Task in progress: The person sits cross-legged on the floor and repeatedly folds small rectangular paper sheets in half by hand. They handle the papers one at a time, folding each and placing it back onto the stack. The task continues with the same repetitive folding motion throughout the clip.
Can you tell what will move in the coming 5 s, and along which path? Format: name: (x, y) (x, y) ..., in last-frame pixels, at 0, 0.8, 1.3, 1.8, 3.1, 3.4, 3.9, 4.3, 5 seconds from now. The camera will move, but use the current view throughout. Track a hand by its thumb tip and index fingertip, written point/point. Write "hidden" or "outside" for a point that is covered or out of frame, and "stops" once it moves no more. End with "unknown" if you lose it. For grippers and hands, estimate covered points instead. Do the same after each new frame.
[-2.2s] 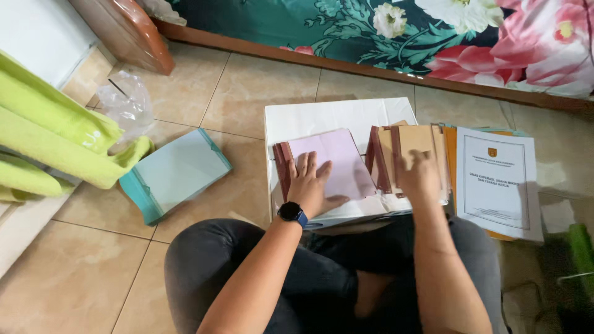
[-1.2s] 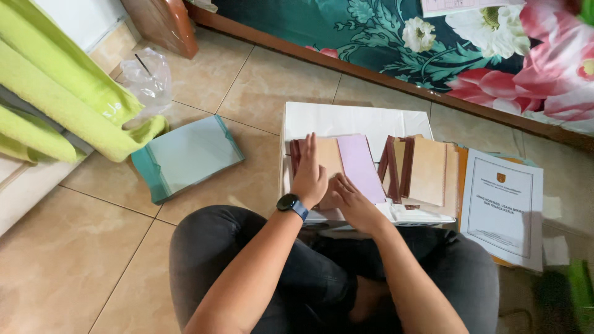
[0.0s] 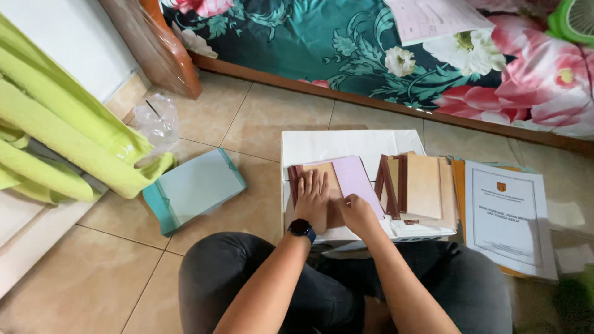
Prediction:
lilac and tan paper sheet with maroon strip: (321, 193) (432, 188) (427, 192) stops
lilac and tan paper sheet with maroon strip: (355, 181) (355, 181) (331, 194) (336, 191) (309, 195) (310, 195) (309, 197) (310, 198) (317, 195)
left hand: (325, 196)/(328, 172) (343, 206)/(345, 187) (348, 228)/(340, 194) (344, 221)/(338, 196) (331, 200)/(333, 184) (328, 203)/(328, 190) (330, 199)/(329, 181) stops
right hand: (339, 204)/(345, 204) (438, 198)/(465, 191) (361, 217)/(372, 205) (369, 203)/(370, 191) (339, 219)/(336, 212) (334, 191)/(328, 173) (338, 214)/(332, 195) (339, 222)/(333, 208) (333, 196)/(329, 171)

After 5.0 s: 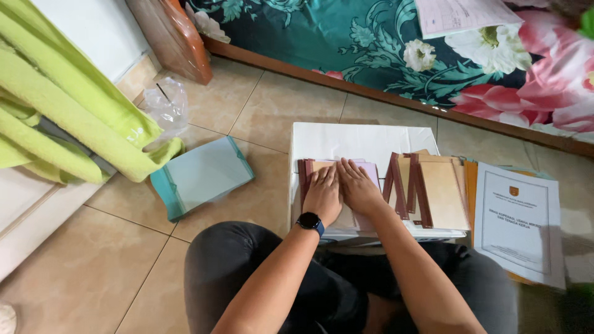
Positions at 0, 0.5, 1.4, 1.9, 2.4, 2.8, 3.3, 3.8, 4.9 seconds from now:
lilac and tan paper sheet with maroon strip: (329, 192) (327, 193) (328, 193) (326, 193) (327, 191) (328, 194) (328, 194) (332, 190) (416, 190)
lilac and tan paper sheet with maroon strip: (368, 174) (368, 174) (368, 174) (368, 174) (368, 174) (368, 174) (368, 174) (368, 174) (351, 193)
left hand: (340, 195)/(336, 176) (336, 191)/(332, 171) (333, 193)/(333, 171) (336, 191)/(332, 171) (335, 192)/(332, 171) (333, 191)/(331, 170) (331, 191)/(331, 169) (334, 186)/(334, 160) (357, 227)/(352, 193)
right hand: (342, 192)/(339, 166) (344, 213)/(340, 187) (339, 191)/(338, 169) (343, 223)/(341, 198) (346, 222)/(342, 196) (338, 197)/(338, 174) (353, 212)/(355, 203) (351, 198)/(354, 197) (383, 209)/(388, 207)

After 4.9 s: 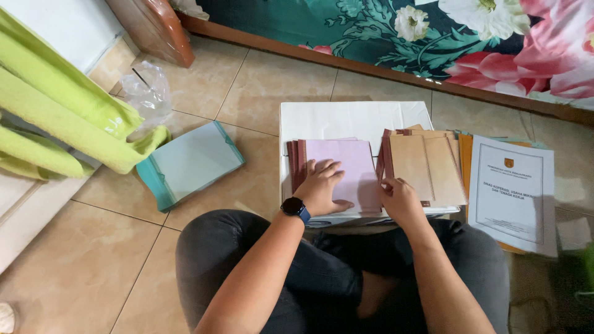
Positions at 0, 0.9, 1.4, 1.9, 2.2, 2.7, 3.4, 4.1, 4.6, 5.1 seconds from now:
lilac and tan paper sheet with maroon strip: (340, 174) (341, 172) (341, 173) (329, 168) (320, 171) (320, 172) (323, 173) (431, 164) stops
lilac and tan paper sheet with maroon strip: hidden hidden hidden (352, 163) (352, 163) (352, 163) (352, 163) (352, 163) (345, 171) (341, 168)
left hand: (350, 208)/(343, 173) (347, 198)/(342, 174) (342, 193)/(338, 179) (321, 175)/(326, 167) (335, 173)/(339, 153) (329, 176)/(329, 157) (323, 177)/(328, 150) (348, 188)/(343, 165) (345, 189)/(343, 168) (342, 188)/(341, 171)
right hand: (376, 188)/(381, 185) (377, 187)/(379, 176) (372, 181)/(375, 180) (342, 199)/(338, 189) (343, 204)/(342, 200) (334, 165)/(332, 143) (341, 185)/(346, 176) (443, 179)/(461, 169) (371, 185)/(380, 170) (375, 181)/(375, 171)

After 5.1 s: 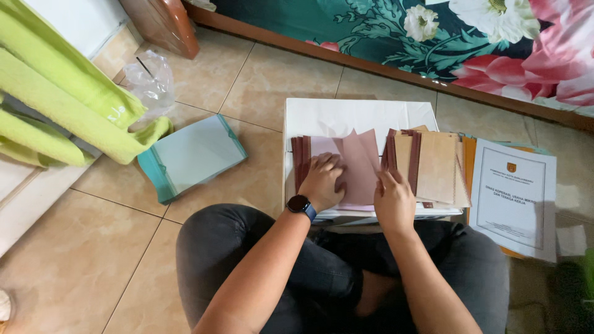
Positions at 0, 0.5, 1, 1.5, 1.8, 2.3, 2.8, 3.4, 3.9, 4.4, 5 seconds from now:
lilac and tan paper sheet with maroon strip: (347, 168) (322, 173) (321, 171) (322, 175) (327, 172) (436, 161) (440, 166) stops
lilac and tan paper sheet with maroon strip: hidden (357, 164) (357, 164) (357, 164) (357, 164) (357, 164) (362, 170) (343, 168) (315, 174) (315, 171) (324, 174)
left hand: (344, 188)/(344, 171) (316, 153)/(317, 135) (331, 174)/(333, 154) (332, 174)/(331, 152) (326, 175)/(332, 151) (348, 185)/(346, 160) (354, 193)/(350, 164) (348, 191)/(342, 163) (330, 162)/(332, 142) (330, 172)/(331, 152) (328, 171)/(331, 151)
right hand: (378, 182)/(379, 172) (340, 199)/(337, 191) (337, 165)/(335, 143) (342, 223)/(343, 201) (343, 188)/(350, 180) (445, 177)/(452, 174) (372, 189)/(385, 179) (378, 178)/(379, 174) (342, 198)/(340, 191) (335, 169)/(335, 146) (343, 185)/(351, 184)

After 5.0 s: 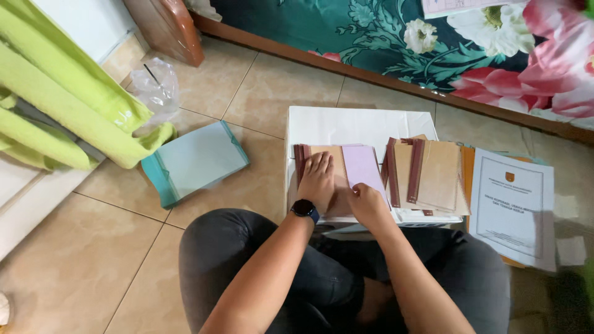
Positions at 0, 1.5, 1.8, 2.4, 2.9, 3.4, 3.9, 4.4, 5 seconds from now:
lilac and tan paper sheet with maroon strip: (328, 179) (425, 171) (425, 171) (425, 171) (425, 171) (425, 171) (425, 171) (425, 171) hidden
lilac and tan paper sheet with maroon strip: (361, 168) (356, 176) (353, 177) (349, 174) (327, 175) (333, 177) (333, 176) (338, 174) (426, 169)
left hand: (329, 178)/(332, 157) (355, 198)/(348, 171) (353, 199)/(349, 173) (350, 195)/(348, 176) (334, 165)/(329, 140) (335, 183)/(337, 165) (337, 183)/(337, 161) (338, 181)/(338, 160) (354, 196)/(355, 174)
right hand: (344, 192)/(352, 191) (386, 185)/(397, 180) (378, 189)/(386, 176) (372, 186)/(367, 184) (349, 201)/(343, 193) (342, 172)/(339, 151) (350, 223)/(353, 210) (355, 194)/(359, 189) (444, 193)/(450, 194)

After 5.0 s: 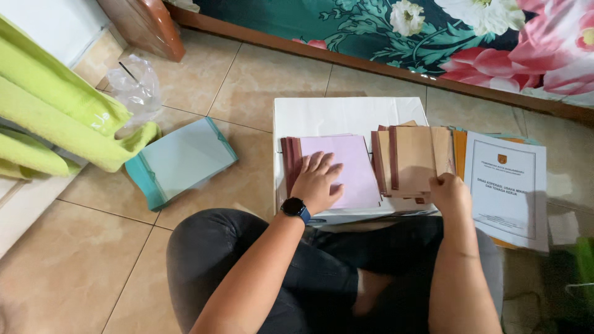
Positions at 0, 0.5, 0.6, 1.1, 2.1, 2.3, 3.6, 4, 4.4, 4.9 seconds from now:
lilac and tan paper sheet with maroon strip: (413, 160) (387, 149) stops
lilac and tan paper sheet with maroon strip: (338, 171) (327, 173) (323, 174) (325, 173) (307, 174) (307, 173) (422, 160) stops
lilac and tan paper sheet with maroon strip: hidden hidden hidden hidden (339, 160) (339, 160) (339, 160) (335, 169) (331, 168) (305, 175)
left hand: (342, 190)/(342, 167) (340, 191)/(336, 164) (339, 193)/(335, 166) (337, 189)/(335, 169) (323, 177)/(324, 155) (323, 176)/(324, 154) (344, 190)/(338, 162) (343, 195)/(336, 163) (341, 191)/(337, 164) (326, 165)/(317, 139)
right hand: (434, 181)/(440, 182) (358, 188)/(374, 172) (362, 187)/(371, 170) (372, 180)/(373, 168) (330, 166)/(326, 143) (331, 191)/(326, 164) (395, 172)/(412, 165) (365, 178)/(373, 162) (373, 175)/(373, 165) (336, 194)/(335, 189)

